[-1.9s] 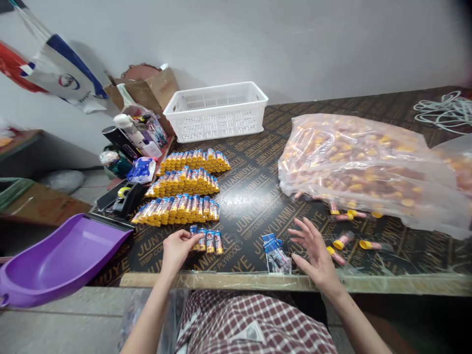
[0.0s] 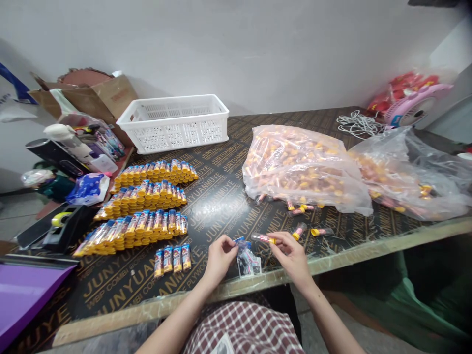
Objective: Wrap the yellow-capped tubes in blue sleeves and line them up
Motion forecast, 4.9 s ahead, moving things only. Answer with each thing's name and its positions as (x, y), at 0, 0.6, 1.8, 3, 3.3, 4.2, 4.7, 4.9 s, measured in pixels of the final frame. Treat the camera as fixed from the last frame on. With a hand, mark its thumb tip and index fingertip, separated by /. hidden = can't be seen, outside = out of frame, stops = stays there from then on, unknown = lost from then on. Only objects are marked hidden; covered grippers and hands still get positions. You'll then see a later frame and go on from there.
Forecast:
yellow-capped tube: (265, 239) (248, 241) (242, 263) (148, 264) stops
yellow-capped tube: (299, 232) (299, 232) (299, 232) (299, 232) (297, 233) (263, 238) (251, 241) (249, 242)
blue and clear sleeve: (240, 241) (230, 236) (241, 253) hidden hidden hidden hidden hidden
blue and clear sleeve: hidden hidden hidden hidden hidden (240, 244) (231, 237) (231, 236)
left hand: (238, 247)/(234, 249) (224, 231)/(223, 237) (247, 257)/(249, 257) (152, 252)/(144, 265) (225, 244)/(222, 246) (237, 250)/(233, 252) (225, 232)/(224, 238) (223, 231)/(222, 238)
right hand: (271, 242)/(267, 238) (260, 253)/(255, 243) (250, 277)/(246, 239) (273, 236)/(272, 225) (289, 231)/(298, 220) (268, 241)/(264, 236) (261, 252)/(258, 240) (258, 254)/(254, 243)

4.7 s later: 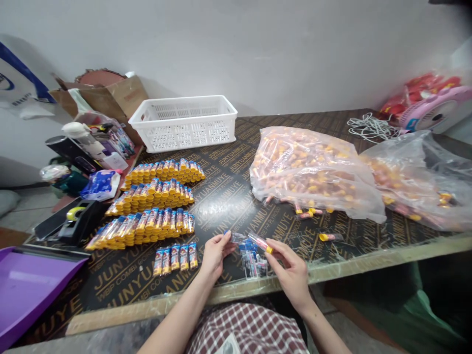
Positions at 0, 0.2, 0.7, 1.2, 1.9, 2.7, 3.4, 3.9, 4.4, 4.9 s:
yellow-capped tube: (260, 243) (257, 244) (247, 256) (251, 263) (251, 264) (130, 270) stops
yellow-capped tube: hidden hidden hidden hidden hidden hidden (278, 216) (270, 218) (270, 233) (252, 246)
yellow-capped tube: hidden hidden hidden hidden hidden hidden (288, 214) (285, 217) (280, 223) (280, 223)
blue and clear sleeve: (238, 238) (238, 238) (241, 245) (248, 253) (248, 254) hidden hidden hidden hidden hidden
blue and clear sleeve: hidden hidden hidden hidden hidden hidden (248, 247) (249, 247) (236, 236) (237, 237)
left hand: (233, 233)/(231, 239) (231, 232)/(229, 239) (246, 247)/(245, 243) (255, 259)/(256, 260) (256, 259)/(255, 262) (198, 249)/(194, 246) (245, 252)/(245, 247) (247, 253)/(246, 256) (236, 235)/(234, 237) (229, 230)/(228, 237)
right hand: (268, 255)/(266, 243) (266, 257)/(262, 246) (258, 265)/(252, 242) (258, 281)/(252, 242) (257, 282)/(255, 240) (288, 202)/(302, 197) (278, 233)/(273, 223) (270, 221)/(269, 210) (270, 237)/(269, 230) (261, 257)/(254, 246)

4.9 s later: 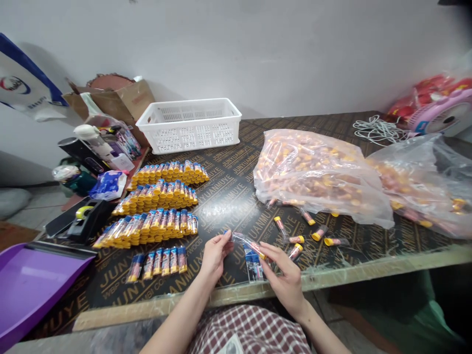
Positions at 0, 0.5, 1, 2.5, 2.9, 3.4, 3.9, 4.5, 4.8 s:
yellow-capped tube: (255, 249) (253, 258) (257, 266) (188, 261) stops
yellow-capped tube: (280, 225) (280, 225) (280, 225) (287, 221) (285, 230) (275, 244) (267, 245) (254, 257) (254, 261)
blue and clear sleeve: (240, 239) (248, 246) (253, 256) hidden hidden hidden hidden hidden hidden
blue and clear sleeve: hidden hidden hidden hidden (252, 250) (252, 250) (245, 242) (241, 246) (247, 249)
left hand: (233, 232)/(232, 239) (251, 246)/(252, 246) (259, 261)/(261, 259) (242, 254)/(241, 252) (251, 258)/(249, 259) (248, 255)/(247, 257) (239, 238)/(237, 239) (234, 235)/(234, 242) (249, 248)/(248, 244)
right hand: (265, 260)/(258, 249) (264, 267)/(260, 242) (265, 283)/(257, 243) (281, 220)/(284, 210) (282, 231)/(278, 220) (277, 249)/(273, 242) (276, 259)/(271, 247) (265, 268)/(256, 256) (263, 269)/(256, 247)

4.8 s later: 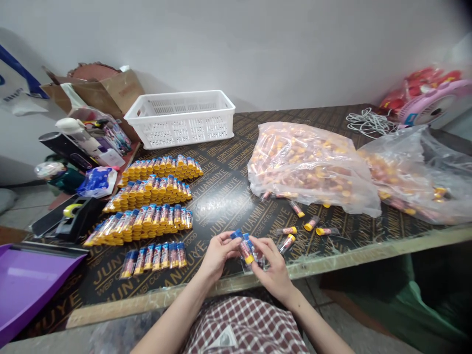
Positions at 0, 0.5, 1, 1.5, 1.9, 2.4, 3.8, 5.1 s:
yellow-capped tube: (246, 252) (248, 257) (248, 257) (193, 246) (187, 255) stops
yellow-capped tube: (297, 208) (297, 208) (297, 208) (294, 208) (293, 208) (267, 233) (245, 249) (247, 256)
left hand: (243, 240)/(241, 236) (251, 253)/(250, 251) (252, 252)/(250, 252) (198, 244)/(190, 248) (223, 244)/(224, 240) (239, 248)/(241, 250) (237, 232)/(235, 232) (251, 249)/(251, 249)
right hand: (256, 260)/(250, 238) (256, 273)/(251, 236) (255, 273)/(252, 235) (284, 218)/(288, 206) (295, 212)/(291, 204) (269, 236)/(264, 229) (256, 258)/(246, 247) (256, 272)/(251, 233)

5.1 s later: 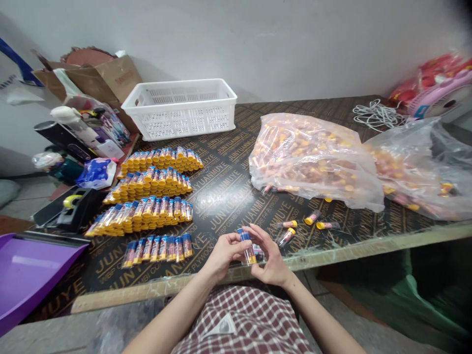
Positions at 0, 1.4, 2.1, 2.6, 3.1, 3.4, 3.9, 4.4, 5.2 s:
yellow-capped tube: (248, 249) (194, 245) stops
yellow-capped tube: (289, 224) (279, 222) (263, 229) (258, 228) (255, 231) (245, 236) (247, 245) (249, 247) (203, 239)
yellow-capped tube: (311, 218) (311, 218) (311, 218) (311, 218) (311, 218) (311, 218) (311, 218) (311, 218) (274, 216)
blue and clear sleeve: hidden (245, 235) (242, 232) (234, 224) (235, 224) (235, 228) (243, 233) (247, 238) hidden
left hand: (252, 242)/(251, 241) (243, 242)/(242, 244) (240, 233)/(232, 234) (234, 224)/(229, 220) (228, 220)/(227, 226) (230, 220)/(231, 224) (247, 235)/(249, 235) (252, 244)/(254, 243) (205, 238)/(200, 228)
right hand: (256, 264)/(252, 226) (285, 229)/(279, 218) (270, 231)/(268, 227) (264, 238)/(264, 230) (263, 243)/(261, 234) (256, 248)/(250, 240) (254, 254)/(252, 223) (254, 260)/(253, 226) (272, 219)/(276, 207)

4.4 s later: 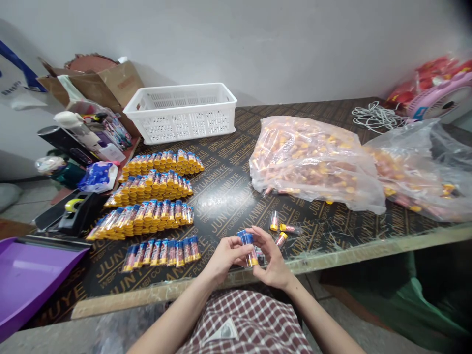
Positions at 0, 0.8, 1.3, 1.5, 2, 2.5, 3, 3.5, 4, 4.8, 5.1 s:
yellow-capped tube: (250, 251) (204, 242) (203, 247) stops
yellow-capped tube: (274, 220) (275, 219) (273, 221) (274, 226) (270, 230) (262, 235) (262, 234) (262, 234) (254, 238) (252, 247) (253, 252)
blue and clear sleeve: hidden hidden (244, 237) (244, 238) (244, 238) (241, 232) (243, 234) (241, 229) (239, 228) (247, 237) (249, 241)
left hand: (253, 247)/(255, 246) (206, 241)/(201, 232) (244, 247)/(242, 246) (241, 244)/(240, 248) (240, 245)/(239, 247) (240, 231)/(236, 230) (241, 240)/(244, 239) (235, 223)/(232, 234) (233, 223)/(233, 228) (252, 238)/(255, 241) (256, 246)/(259, 249)
right hand: (255, 263)/(254, 229) (272, 221)/(276, 210) (274, 224)/(272, 210) (275, 229)/(274, 219) (271, 233)/(270, 229) (269, 246)/(265, 237) (269, 246)/(265, 235) (270, 248)/(266, 237) (263, 252)/(257, 240) (261, 257)/(261, 229) (260, 267)/(255, 232)

